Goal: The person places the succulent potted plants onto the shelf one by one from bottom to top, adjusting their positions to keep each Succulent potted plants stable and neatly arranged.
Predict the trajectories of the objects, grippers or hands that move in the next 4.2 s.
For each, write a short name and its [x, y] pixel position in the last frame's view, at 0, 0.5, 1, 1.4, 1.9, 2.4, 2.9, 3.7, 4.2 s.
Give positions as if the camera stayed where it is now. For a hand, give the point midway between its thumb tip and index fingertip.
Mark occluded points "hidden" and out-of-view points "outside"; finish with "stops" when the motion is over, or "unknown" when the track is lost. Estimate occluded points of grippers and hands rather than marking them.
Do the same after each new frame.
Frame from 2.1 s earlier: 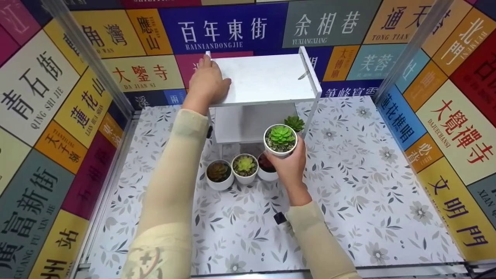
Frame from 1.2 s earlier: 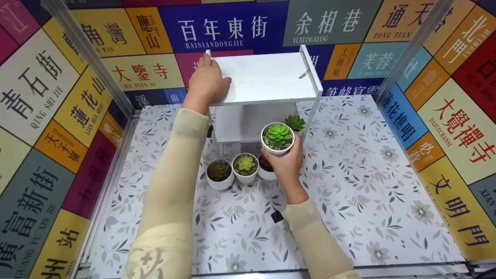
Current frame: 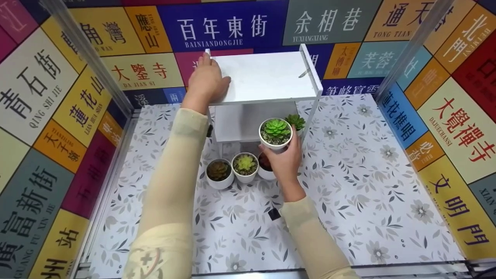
green succulent in white pot: [275, 134] [274, 133] [275, 132] [275, 131] [275, 130] [275, 130] [273, 127] [272, 122] [272, 122]

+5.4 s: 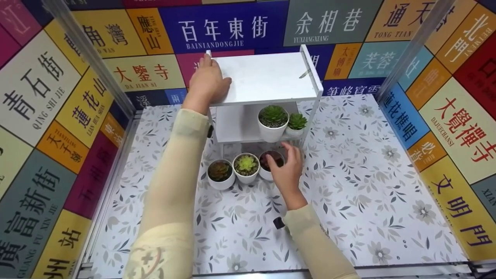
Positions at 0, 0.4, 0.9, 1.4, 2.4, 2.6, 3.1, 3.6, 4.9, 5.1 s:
right hand: [279, 146] [278, 147] [277, 151] [277, 154] [277, 158] stops

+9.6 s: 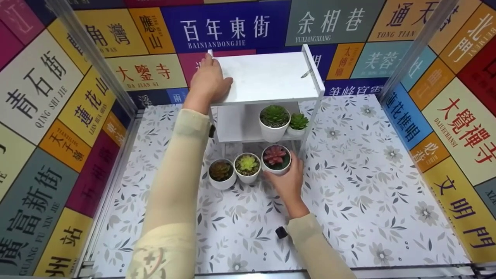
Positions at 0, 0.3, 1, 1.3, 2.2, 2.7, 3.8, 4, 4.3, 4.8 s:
red succulent in white pot: [276, 160] [276, 160] [272, 160] [272, 160] [269, 158] [266, 155] [262, 150] [260, 150] [259, 147] [256, 145]
right hand: [281, 157] [281, 157] [278, 158] [277, 158] [274, 157] [272, 153] [268, 148] [266, 147] [265, 145] [262, 143]

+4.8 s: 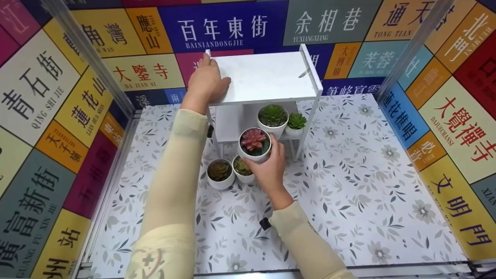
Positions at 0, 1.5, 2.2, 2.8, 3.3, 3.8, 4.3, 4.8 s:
red succulent in white pot: [254, 145] [249, 143] [249, 140] [248, 140] [247, 138] [246, 137] [245, 136] [244, 133]

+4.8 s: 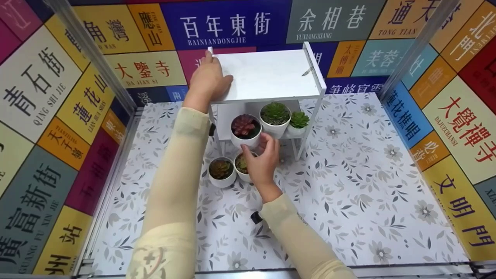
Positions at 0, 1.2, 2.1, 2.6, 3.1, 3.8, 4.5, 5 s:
right hand: [256, 136] [256, 140] [256, 145] [257, 150] [256, 152] [254, 155] [253, 157] [254, 159]

